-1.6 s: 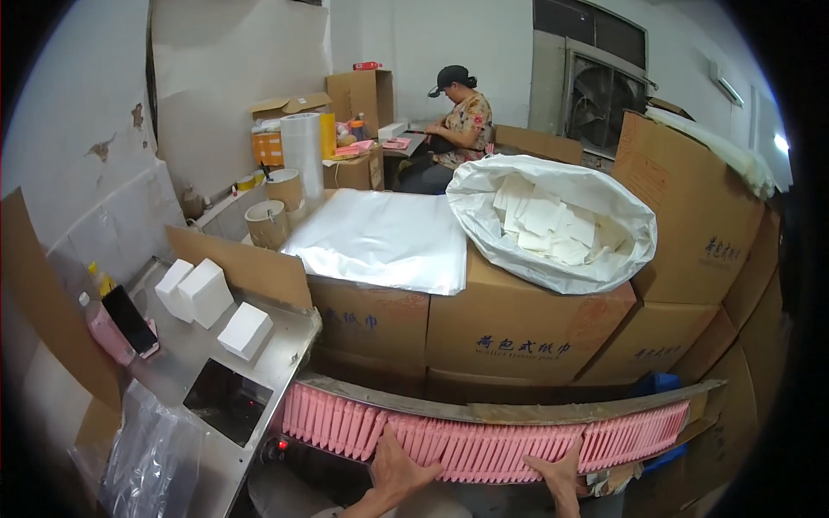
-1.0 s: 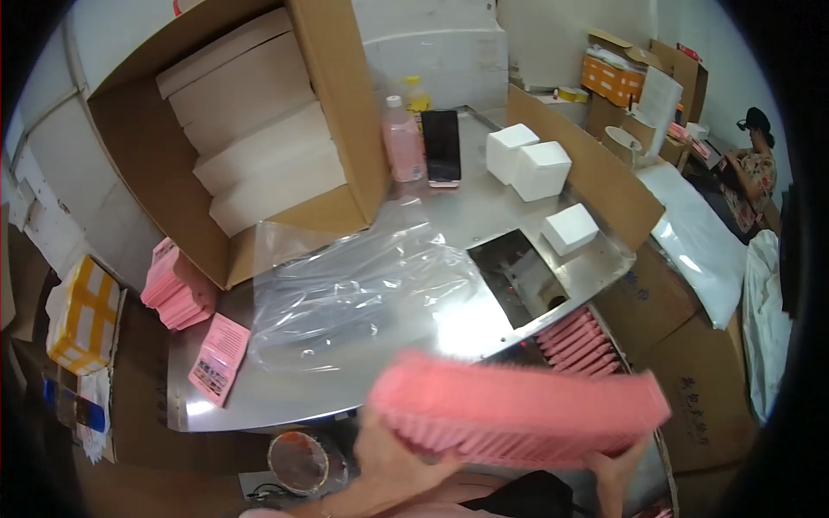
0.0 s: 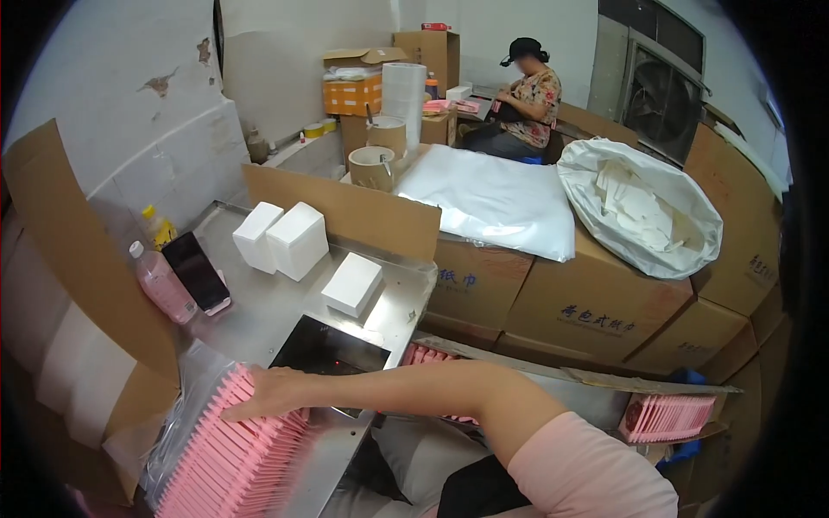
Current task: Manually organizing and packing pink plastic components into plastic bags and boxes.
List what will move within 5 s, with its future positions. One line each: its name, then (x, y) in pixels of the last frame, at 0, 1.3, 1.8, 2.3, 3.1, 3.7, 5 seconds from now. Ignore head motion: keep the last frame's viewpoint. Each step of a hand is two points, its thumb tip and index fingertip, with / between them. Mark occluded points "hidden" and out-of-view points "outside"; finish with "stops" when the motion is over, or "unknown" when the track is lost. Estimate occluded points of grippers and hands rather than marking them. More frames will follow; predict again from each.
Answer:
row of pink tissue packs: (233, 456) (223, 448) (208, 446) stops
row of pink tissue packs: (668, 417) (668, 417) (668, 417) (668, 417) (668, 417) (669, 413) (573, 411)
clear plastic bag: (185, 414) (193, 420) (214, 450) (221, 443) (207, 441) hidden (294, 494)
right hand: (227, 420)/(252, 389) (240, 403)/(260, 376) (272, 426)/(274, 406) (278, 460)/(279, 445) (255, 442)/(225, 399) (647, 391)/(651, 382) (639, 406)/(654, 399)

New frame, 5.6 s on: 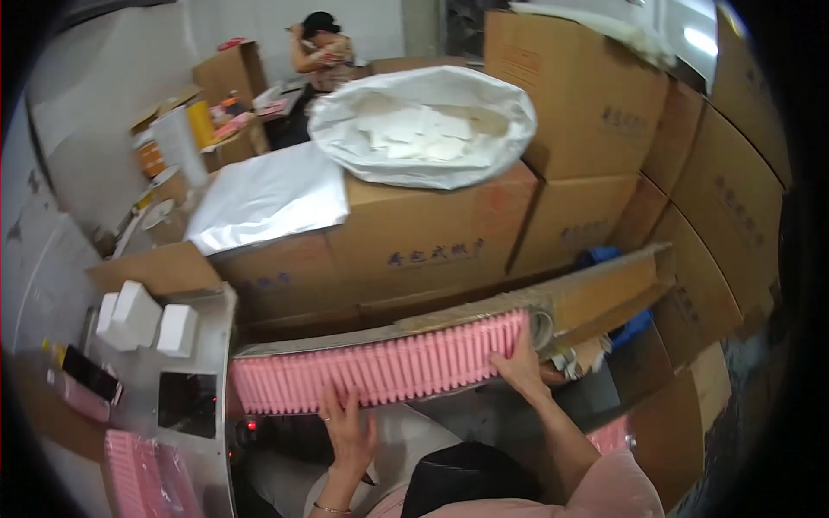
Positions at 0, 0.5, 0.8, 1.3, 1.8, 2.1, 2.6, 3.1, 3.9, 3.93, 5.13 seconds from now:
row of pink tissue packs: (440, 359) (450, 359) (450, 359) (452, 357) (448, 359) (443, 361) (433, 365) (419, 368) (411, 367) (412, 367) (397, 385)
left hand: (367, 417)/(356, 392) (450, 403)/(455, 376) (468, 387)/(468, 355) (470, 387)/(420, 355) (454, 379)/(406, 358) (437, 387)/(407, 355) (411, 388)/(390, 362) (358, 391)/(313, 371) (371, 386)/(314, 361) (371, 386)/(314, 361) (370, 419)/(310, 402)
right hand: (494, 355)/(527, 314) (492, 356)/(533, 320) (493, 354)/(532, 320) (496, 351)/(532, 320) (503, 352)/(538, 320) (505, 349)/(537, 318) (506, 349)/(539, 319) (511, 347)/(540, 318) (481, 360)/(520, 326) (481, 361)/(518, 327) (492, 390)/(513, 338)

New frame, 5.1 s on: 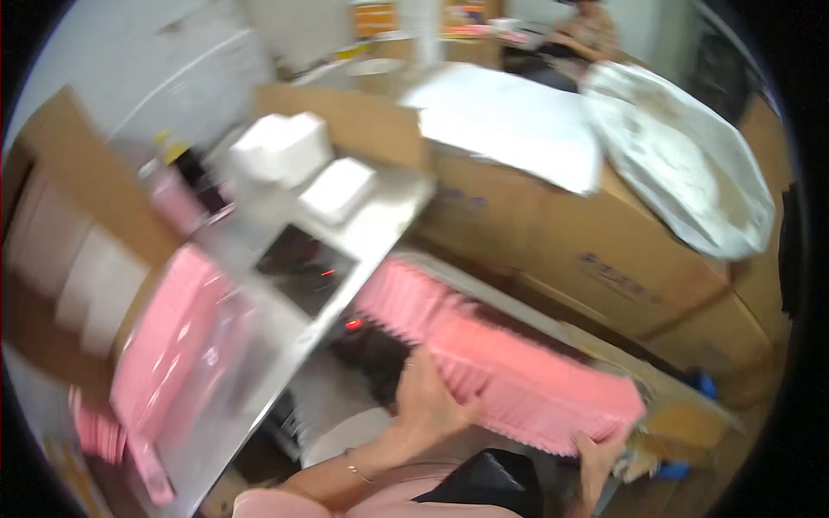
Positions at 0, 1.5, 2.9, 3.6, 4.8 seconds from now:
row of pink tissue packs: (531, 386) (206, 366) (198, 374) (203, 357) (203, 357)
clear plastic bag: (188, 356) (188, 356) (183, 353) (186, 342) (195, 338)
left hand: (470, 393)/(427, 342) (165, 441)/(149, 449) (199, 446)/(199, 444) (274, 369)/(271, 343) (201, 441)/(191, 437)
right hand: (573, 433)/(618, 400) (206, 327)/(242, 290) (259, 348)/(261, 345) (277, 322)/(281, 311) (262, 327)/(252, 302)

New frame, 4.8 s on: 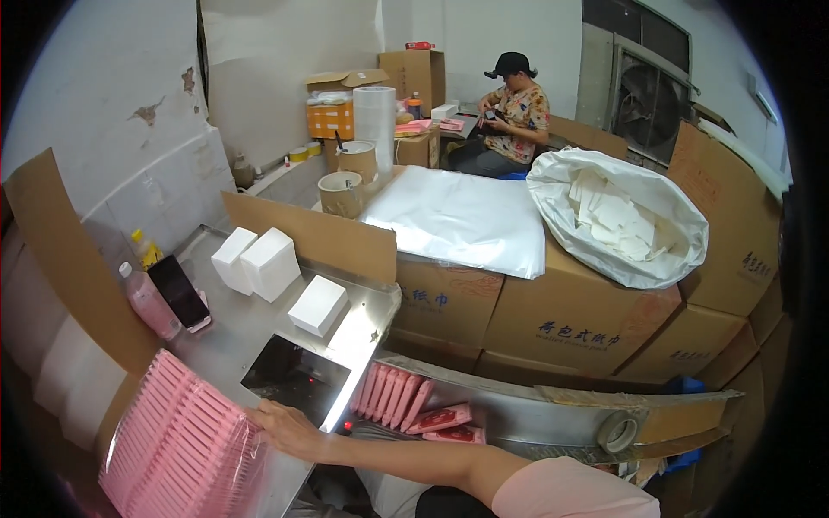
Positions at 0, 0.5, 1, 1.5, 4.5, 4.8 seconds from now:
row of pink tissue packs: (146, 425) (146, 425) (146, 425) (146, 425) (142, 458) (184, 498)
row of pink tissue packs: (207, 462) (207, 462) (207, 462) (207, 462) (201, 488) (119, 445)
clear plastic bag: (189, 445) (183, 448) (185, 449) (186, 447) (174, 479) (123, 448)
right hand: (257, 434)/(243, 411) (263, 433)/(251, 419) (267, 441)/(259, 421) (253, 445)/(254, 419) (234, 375)/(241, 370) (146, 270)/(149, 270)

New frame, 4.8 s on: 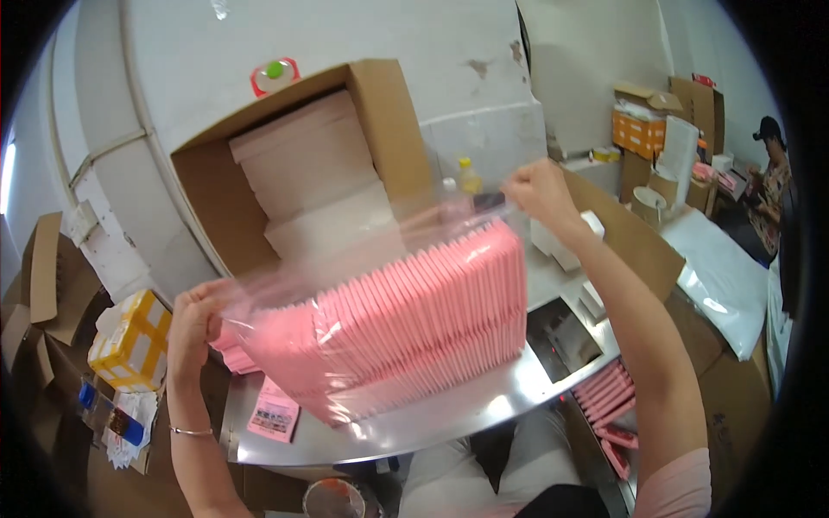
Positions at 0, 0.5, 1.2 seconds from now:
row of pink tissue packs: (417, 372) (398, 371) (398, 371)
row of pink tissue packs: (395, 304) (375, 311) (375, 311)
clear plastic bag: (391, 308) (374, 314) (376, 317)
left hand: (219, 297)/(229, 283) (227, 265)/(236, 277) (250, 265)/(261, 268)
right hand: (498, 193)/(499, 194) (363, 288)/(376, 274) (373, 326)/(385, 305)

